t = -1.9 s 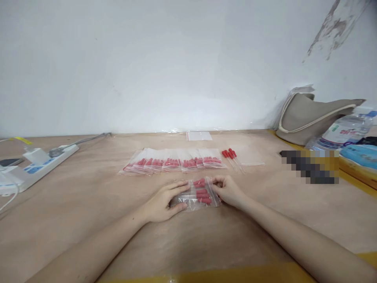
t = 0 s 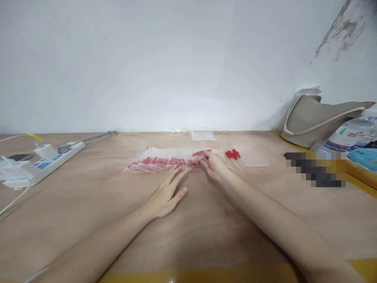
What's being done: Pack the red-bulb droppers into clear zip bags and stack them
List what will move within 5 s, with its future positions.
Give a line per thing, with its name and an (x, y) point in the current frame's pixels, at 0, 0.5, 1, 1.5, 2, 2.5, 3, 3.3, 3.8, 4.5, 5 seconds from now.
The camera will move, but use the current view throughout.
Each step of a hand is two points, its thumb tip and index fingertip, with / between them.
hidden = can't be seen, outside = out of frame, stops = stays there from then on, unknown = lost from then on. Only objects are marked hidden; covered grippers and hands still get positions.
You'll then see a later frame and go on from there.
clear zip bag: (254, 158) (253, 158) (256, 142) (206, 199) (205, 195) (204, 193) (204, 193) (204, 192) (205, 191) (201, 192) (199, 193)
red-bulb dropper: (241, 160) (241, 160) (241, 160) (241, 160) (238, 164) (236, 168) (233, 172) (233, 173) (224, 175) (204, 188) (202, 195)
left hand: (186, 189)/(188, 171) (186, 190)/(188, 173) (186, 189)/(187, 171) (186, 198)/(193, 183) (191, 207)/(195, 192) (190, 206)/(196, 190) (189, 204)/(196, 191) (190, 205)/(196, 191) (189, 204)/(195, 185) stops
right hand: (203, 152)/(205, 151) (244, 154)/(246, 154) (258, 145)/(258, 143) (207, 187)/(207, 183) unknown

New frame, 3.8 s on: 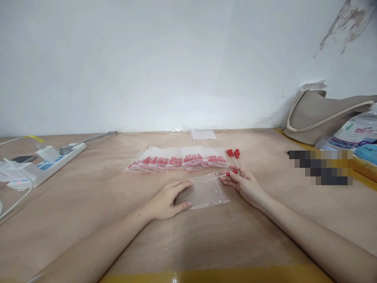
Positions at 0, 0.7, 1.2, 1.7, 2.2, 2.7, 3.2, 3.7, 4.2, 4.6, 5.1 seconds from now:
red-bulb dropper: (224, 175) (205, 188) (202, 195) stops
red-bulb dropper: (240, 157) (240, 157) (240, 157) (240, 157) (240, 157) (240, 155) (238, 166) (233, 168) (223, 176) (227, 174) (210, 187)
left hand: (190, 204)/(195, 184) (191, 203)/(195, 183) (192, 203)/(197, 184) (192, 203)/(196, 184) (190, 203)/(192, 193) (189, 200)/(197, 194) (188, 200)/(198, 194) (189, 200)/(198, 194) (190, 200)/(198, 186) unknown
right hand: (229, 170)/(231, 168) (213, 190)/(213, 189) (211, 198)/(210, 197) (216, 195)/(218, 193) (231, 165)/(231, 163) (231, 154)/(239, 152) (239, 158)/(246, 153) (233, 164)/(244, 161) (226, 170)/(231, 167) (229, 171)/(235, 169) (216, 191)/(217, 186)

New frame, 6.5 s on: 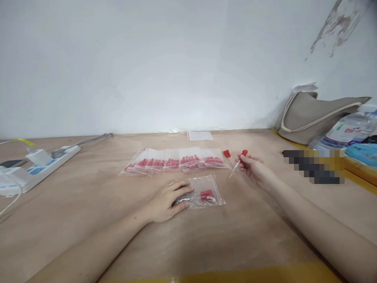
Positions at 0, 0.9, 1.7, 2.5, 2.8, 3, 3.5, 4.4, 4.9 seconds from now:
red-bulb dropper: (237, 164) (207, 184) (199, 190) (199, 190) (199, 190) (199, 190) hidden hidden hidden
red-bulb dropper: (231, 160) (231, 160) (231, 160) (230, 158) (234, 159) (237, 161) (210, 180) (197, 185) (197, 185)
red-bulb dropper: (229, 160) (229, 160) (229, 160) (229, 160) (229, 160) (229, 160) (229, 160) (229, 160) (264, 167)
right hand: (241, 156)/(240, 155) (213, 186)/(215, 182) (231, 156)/(236, 155) (225, 155)/(229, 156) unknown

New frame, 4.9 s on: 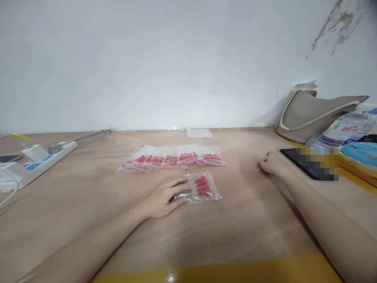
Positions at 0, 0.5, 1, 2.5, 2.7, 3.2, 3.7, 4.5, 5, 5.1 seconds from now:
clear zip bag: (197, 187) (198, 187) (198, 187) (197, 187) (196, 187) (195, 187) (198, 189) (186, 185) stops
red-bulb dropper: (262, 165) (230, 163) (225, 168) (209, 181) (208, 182) (196, 186) hidden hidden hidden hidden
left hand: (185, 199)/(193, 188) (185, 199)/(193, 188) (185, 198)/(193, 188) (186, 199)/(191, 179) (186, 199)/(191, 179) (186, 198)/(192, 179) (184, 199)/(193, 189) (183, 189)/(188, 177) (176, 191)/(180, 190) (175, 191)/(179, 190)
right hand: (260, 161)/(264, 159) (233, 157)/(234, 159) (228, 161)/(233, 158) (217, 182)/(210, 176) (216, 184)/(206, 178) (210, 185)/(207, 171) (214, 179)/(205, 179) (204, 197)/(199, 197) (199, 191)/(194, 187) (201, 190)/(196, 189)

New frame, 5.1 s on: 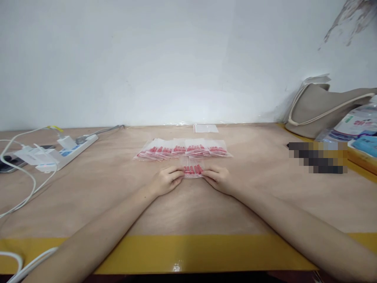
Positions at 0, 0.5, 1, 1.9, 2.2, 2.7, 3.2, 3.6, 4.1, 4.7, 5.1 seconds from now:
clear zip bag of red droppers: (196, 146) (196, 146) (196, 146) (196, 146) (196, 146) (196, 146) (196, 146) (192, 159) (197, 165) (195, 162) (195, 161)
clear zip bag: (193, 168) (192, 167) (190, 167) (193, 168) (196, 168) (246, 139) (241, 148) stops
left hand: (182, 177)/(186, 177) (181, 178)/(182, 179) (182, 178)/(185, 178) (184, 177)/(184, 179) (187, 181)/(190, 172) (180, 159)/(185, 150) (187, 153)/(189, 153) (183, 174)/(187, 173) (184, 178)/(188, 177) stops
right hand: (206, 177)/(202, 177) (208, 176)/(206, 179) (187, 176)/(190, 179) (208, 175)/(208, 174) (211, 173)/(202, 169) (255, 139)/(255, 141) (238, 152)/(237, 150) (206, 170)/(207, 171) (209, 178)/(213, 180) (201, 173)/(199, 174) (193, 174)/(195, 178)

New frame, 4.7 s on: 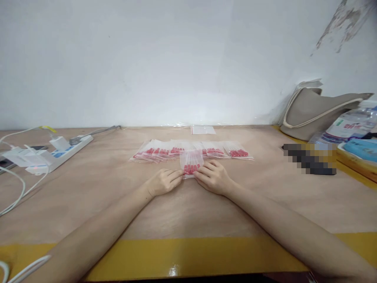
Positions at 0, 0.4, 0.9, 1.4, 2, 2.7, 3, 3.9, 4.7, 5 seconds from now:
clear zip bag of red droppers: (191, 164) (192, 163) (191, 163) (190, 163) (233, 134) (238, 148) stops
clear zip bag of red droppers: (213, 148) (213, 148) (213, 148) (213, 148) (213, 148) (211, 148) (197, 147) (198, 163) (202, 159) (202, 160)
stack of filled zip bags: (211, 152) (211, 152) (211, 152) (211, 152) (211, 152) (205, 152) (187, 148) (180, 148) stops
left hand: (181, 179)/(185, 179) (182, 180)/(186, 179) (180, 177)/(183, 177) (180, 175)/(181, 177) (180, 170)/(183, 158) (196, 154)/(199, 148) (184, 153)/(188, 148) (188, 175)/(191, 174) (195, 171)/(196, 172) (193, 170)/(195, 171)
right hand: (198, 175)/(196, 176) (190, 176)/(192, 180) (203, 171)/(203, 174) (200, 175)/(206, 169) (246, 140)/(240, 135) (218, 157)/(215, 148) (207, 155)/(201, 152) (211, 174)/(206, 173) (199, 171)/(200, 173) (202, 168)/(204, 170)

